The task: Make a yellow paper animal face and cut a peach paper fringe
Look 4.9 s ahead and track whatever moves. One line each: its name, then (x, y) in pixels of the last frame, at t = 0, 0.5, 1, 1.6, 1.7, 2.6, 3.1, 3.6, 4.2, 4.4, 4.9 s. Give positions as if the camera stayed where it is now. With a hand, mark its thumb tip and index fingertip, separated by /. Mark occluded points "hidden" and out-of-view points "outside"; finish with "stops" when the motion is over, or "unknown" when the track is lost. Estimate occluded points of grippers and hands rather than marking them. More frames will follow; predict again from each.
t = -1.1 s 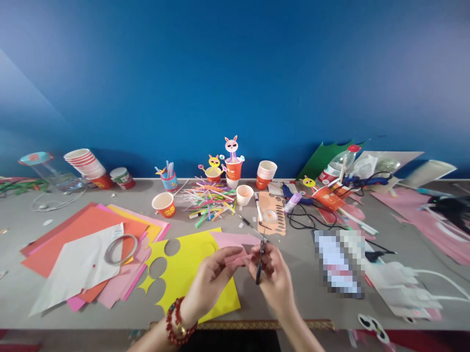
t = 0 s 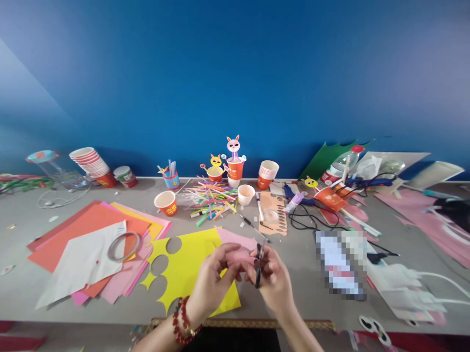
black-handled scissors: (259, 262) (265, 260) (269, 265) (259, 289) (255, 289) (251, 282) stops
pink paper sheet: (238, 245) (239, 250) (239, 249) (225, 241) (224, 241) (229, 244) (232, 247) (226, 239) (229, 233) (239, 220) (233, 227)
left hand: (241, 261)/(240, 248) (242, 266)/(237, 245) (231, 263)/(231, 260) (232, 252)/(234, 249) (232, 251)/(233, 247) (238, 257)/(240, 256) (237, 256)/(239, 258) (236, 256)/(239, 256) (238, 252)/(243, 252) (239, 252)/(241, 245) (234, 245)/(236, 239)
right hand: (241, 265)/(253, 258) (245, 265)/(255, 261) (249, 264)/(259, 263) (250, 295)/(252, 295) (248, 300)/(249, 303) (245, 292)/(240, 292) (246, 290)/(243, 296) (248, 296)/(252, 303) (251, 297)/(260, 305) (251, 298)/(257, 304) (247, 300)/(253, 305)

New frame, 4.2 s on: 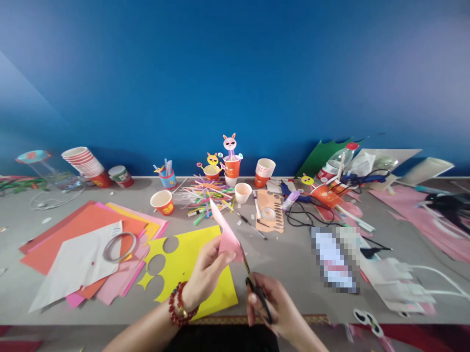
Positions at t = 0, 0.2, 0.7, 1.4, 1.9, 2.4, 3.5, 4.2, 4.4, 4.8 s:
pink paper sheet: (225, 232) (235, 218) (229, 225) (221, 226) (232, 225) (232, 235) (228, 241) (231, 248) (232, 250) (234, 251)
left hand: (234, 250)/(239, 250) (235, 250)/(237, 243) (230, 243)/(233, 237) (222, 248)/(217, 241) (220, 253)/(217, 236) (219, 237)/(227, 224) (233, 256)/(234, 263) (235, 256)/(234, 259) (234, 254)/(233, 259) (233, 252)/(231, 260)
right hand: (247, 294)/(256, 302) (246, 295)/(253, 301) (243, 297)/(250, 302) (238, 299)/(250, 302) (238, 301)/(248, 305) (244, 295)/(247, 299) stops

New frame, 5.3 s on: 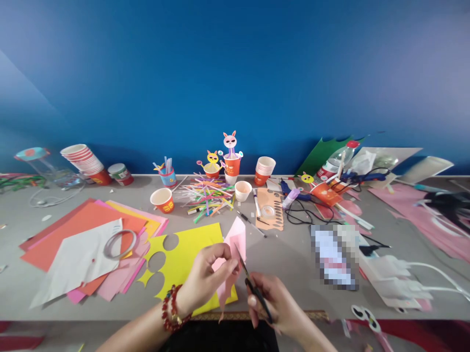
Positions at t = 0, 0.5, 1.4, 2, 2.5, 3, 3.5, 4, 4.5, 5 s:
pink paper sheet: (234, 248) (241, 248) (251, 258) (252, 259) (251, 261) (251, 262) (251, 265) stops
left hand: (238, 258)/(236, 271) (237, 256)/(234, 269) (236, 252)/(235, 260) stops
right hand: (245, 296)/(250, 300) (247, 294)/(252, 300) (247, 292)/(257, 297) stops

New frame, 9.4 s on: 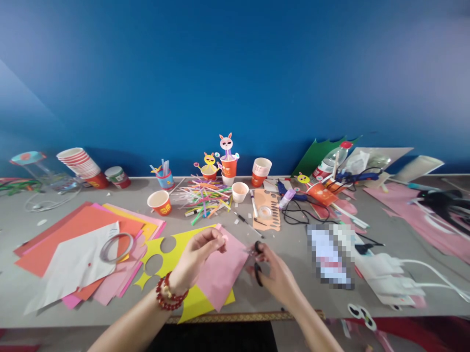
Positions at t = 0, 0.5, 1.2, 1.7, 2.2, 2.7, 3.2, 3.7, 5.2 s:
black-handled scissors: (256, 256) (259, 246) (256, 245) (256, 248) (255, 249) (255, 245) stops
pink paper sheet: (223, 267) (223, 267) (223, 267) (245, 266) (248, 267) (244, 266) stops
small pink paper cutout: (223, 239) (196, 250) (213, 251) (219, 253) (227, 265) (231, 262) (235, 259) (234, 255) (225, 248)
glue stick: (286, 199) (286, 199) (286, 199) (286, 199) (286, 199) (286, 199) (286, 199) (286, 199) (251, 208)
left hand: (222, 237)/(222, 244) (200, 246)/(198, 254) (215, 250)/(213, 253) (221, 252)/(218, 254) (231, 265)/(226, 269) (233, 264)/(229, 266) (228, 258)/(229, 261) (233, 251)/(231, 258) (229, 245)/(224, 251)
right hand: (250, 266)/(251, 251) (269, 256)/(263, 243) (266, 254)/(265, 246) (265, 255)/(265, 251) (262, 255)/(263, 254) (231, 261)/(236, 270) (237, 254)/(241, 266) (237, 253)/(240, 262) (252, 213)/(249, 203)

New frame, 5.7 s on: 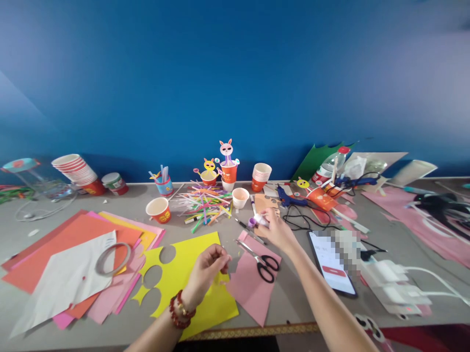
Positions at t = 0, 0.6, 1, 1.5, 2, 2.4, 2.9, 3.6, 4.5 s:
small pink paper cutout: (227, 256) (238, 267) (241, 270) (242, 268) (241, 268) (240, 270) (239, 267) (236, 265) (232, 267)
glue stick: (259, 221) (250, 277) (252, 279) (254, 279) (253, 278) (251, 277) (251, 276) (248, 273) (244, 275)
purple glue stick cap: (252, 222) (249, 213) stops
left hand: (231, 255)/(226, 260) (232, 267)/(239, 267) (227, 281)/(243, 270) (229, 288)/(245, 271) (233, 291)/(244, 269) (236, 307)/(242, 271) (236, 303)/(242, 268) (227, 279)/(237, 266) (227, 268)/(232, 274)
right hand: (260, 225)/(260, 215) (246, 280)/(246, 272) (245, 282)/(248, 274) (249, 282)/(248, 276) (249, 281)/(248, 277) (247, 280)/(246, 277) (246, 278)/(247, 274) (244, 276)/(245, 272) (239, 274)/(243, 274)

